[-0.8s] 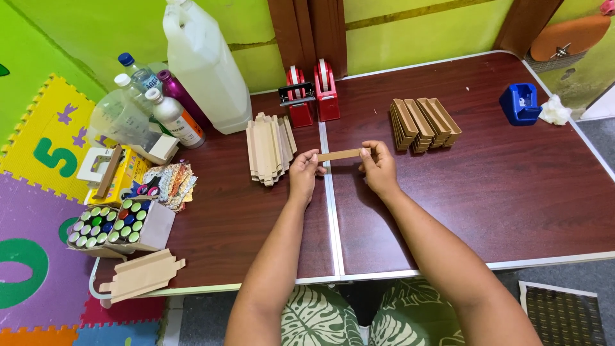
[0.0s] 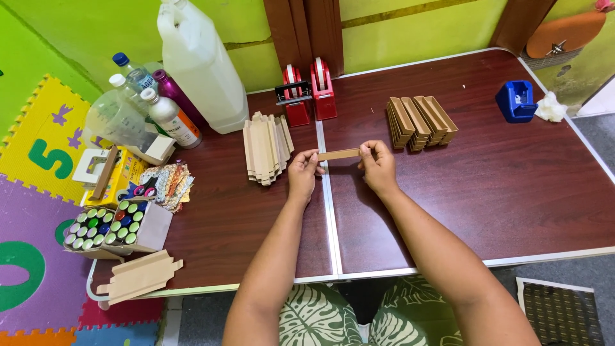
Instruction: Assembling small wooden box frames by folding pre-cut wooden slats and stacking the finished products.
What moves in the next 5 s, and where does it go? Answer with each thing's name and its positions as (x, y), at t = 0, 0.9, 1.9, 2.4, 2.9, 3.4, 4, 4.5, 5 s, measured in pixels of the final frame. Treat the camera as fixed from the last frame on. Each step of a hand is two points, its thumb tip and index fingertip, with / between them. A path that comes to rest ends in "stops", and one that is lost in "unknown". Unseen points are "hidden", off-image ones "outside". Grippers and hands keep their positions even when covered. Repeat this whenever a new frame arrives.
folded brown cardboard tray: (339, 154) (338, 155) (329, 155) (325, 158) (326, 158) (326, 158) (324, 160) (376, 111) (448, 104)
left hand: (314, 155)/(316, 150) (315, 155)/(314, 151) (305, 152)/(304, 148) (310, 154)/(308, 154) (313, 154)/(310, 154) (296, 152)/(312, 152) (293, 153)/(303, 154) (297, 151)/(307, 152) (310, 153)/(312, 152)
right hand: (364, 145)/(361, 146) (363, 146)/(362, 143) (356, 152)/(355, 144) (351, 156)/(349, 148) (349, 155)/(346, 153) (349, 155)/(346, 155) (345, 160)/(346, 154) (401, 129)/(403, 126) (459, 121)/(467, 121)

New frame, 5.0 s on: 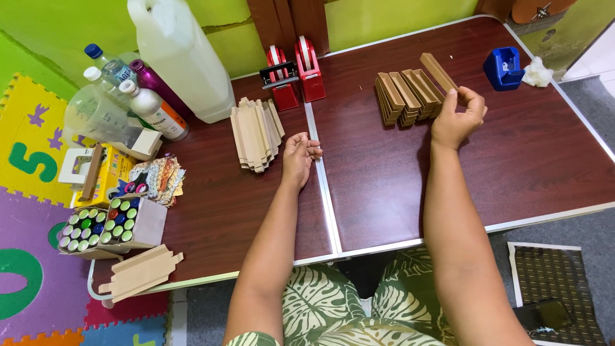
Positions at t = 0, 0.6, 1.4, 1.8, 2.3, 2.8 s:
folded brown cardboard tray: (439, 74) (431, 83) stops
left hand: (303, 135)/(304, 134) (308, 136)/(306, 134) (310, 137)/(310, 134) (311, 136)/(311, 133) (312, 137)/(311, 134) (280, 136)/(259, 126)
right hand: (452, 91)/(459, 90) (438, 95)/(446, 92) (440, 96)/(444, 94) (439, 96)/(442, 94) (350, 133)/(349, 130) (345, 148)/(344, 140)

